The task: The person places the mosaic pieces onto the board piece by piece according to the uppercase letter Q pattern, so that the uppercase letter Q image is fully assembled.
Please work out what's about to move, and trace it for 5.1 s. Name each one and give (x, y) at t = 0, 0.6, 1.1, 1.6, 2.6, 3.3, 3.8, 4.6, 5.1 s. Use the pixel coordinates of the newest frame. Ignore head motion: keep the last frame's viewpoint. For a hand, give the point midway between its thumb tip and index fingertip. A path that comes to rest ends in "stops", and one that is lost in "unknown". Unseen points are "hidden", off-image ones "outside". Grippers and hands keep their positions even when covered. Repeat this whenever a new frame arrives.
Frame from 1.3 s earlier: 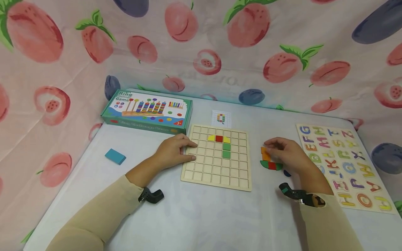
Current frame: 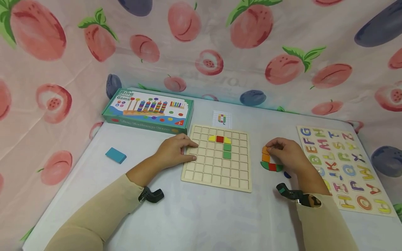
orange square tile: (265, 150) (260, 143) (239, 138) (220, 139) (211, 144) stops
right hand: (267, 148) (262, 140) (241, 135) (223, 136) (213, 141) (213, 143) (213, 141) (237, 139) (254, 145)

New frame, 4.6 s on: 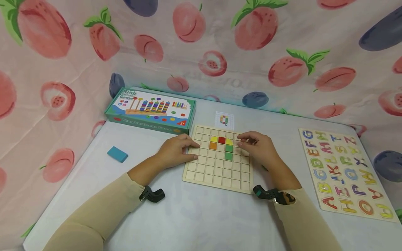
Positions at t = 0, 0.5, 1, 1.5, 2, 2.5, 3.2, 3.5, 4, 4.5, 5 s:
orange square tile: (267, 160) (267, 160) (267, 160) (267, 160) (269, 159) (265, 155) (244, 146) (229, 144) (214, 150) (212, 152) (211, 154)
right hand: (239, 140) (256, 147) (269, 155) (269, 158) (270, 158) (267, 152) (246, 143) (232, 141) (217, 146) (215, 149) (213, 151)

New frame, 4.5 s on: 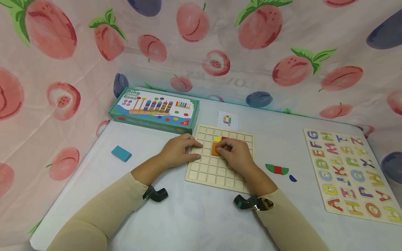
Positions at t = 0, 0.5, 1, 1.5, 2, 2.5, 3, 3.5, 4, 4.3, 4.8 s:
green quarter-circle tile: (270, 167) (270, 167) (270, 167) (270, 167) (270, 167) (270, 167) (270, 167) (269, 166) (269, 165) (265, 162) (252, 160)
right hand: (218, 149) (216, 151) (215, 151) (223, 149) (243, 152) (261, 160) (269, 166) (270, 166) (270, 162) (267, 159) (254, 155)

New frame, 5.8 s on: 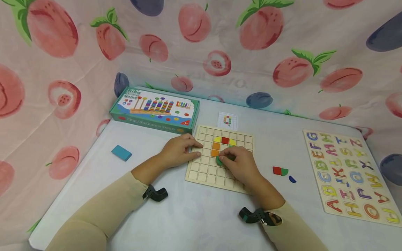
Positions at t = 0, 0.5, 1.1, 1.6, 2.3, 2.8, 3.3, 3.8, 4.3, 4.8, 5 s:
red square tile: (277, 171) (277, 171) (277, 171) (277, 171) (277, 171) (277, 171) (277, 171) (276, 170) (276, 169) (272, 165) (266, 162)
right hand: (220, 157) (215, 158) (215, 158) (219, 156) (243, 158) (262, 161) (277, 166) (278, 170) (278, 168) (274, 161) (269, 158)

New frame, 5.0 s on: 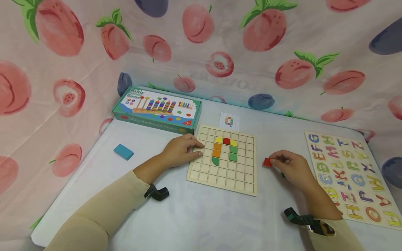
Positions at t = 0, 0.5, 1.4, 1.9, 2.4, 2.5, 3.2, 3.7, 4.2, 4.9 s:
red square tile: (268, 162) (247, 158) (224, 162) stops
right hand: (271, 159) (251, 155) (226, 159) (226, 161) (230, 158) (232, 157) (254, 159) (270, 163) (281, 169) (286, 173)

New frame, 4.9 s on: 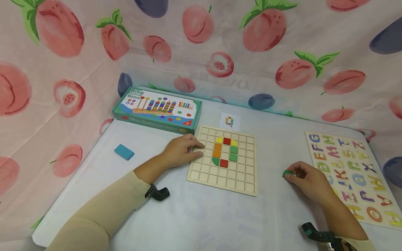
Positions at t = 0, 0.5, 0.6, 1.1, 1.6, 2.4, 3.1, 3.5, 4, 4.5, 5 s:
green quarter-circle tile: (287, 173) (278, 171) (273, 170) (249, 166) (236, 165) (232, 165) stops
dark blue semicircle tile: (294, 181) (294, 181) (294, 181) (294, 181) (294, 181) (294, 181) hidden hidden (293, 179) (293, 180) (277, 175)
right hand: (286, 173) (280, 169) (276, 168) (253, 164) (239, 163) (233, 163) (254, 167) (270, 169) (291, 178) (294, 181) (277, 177)

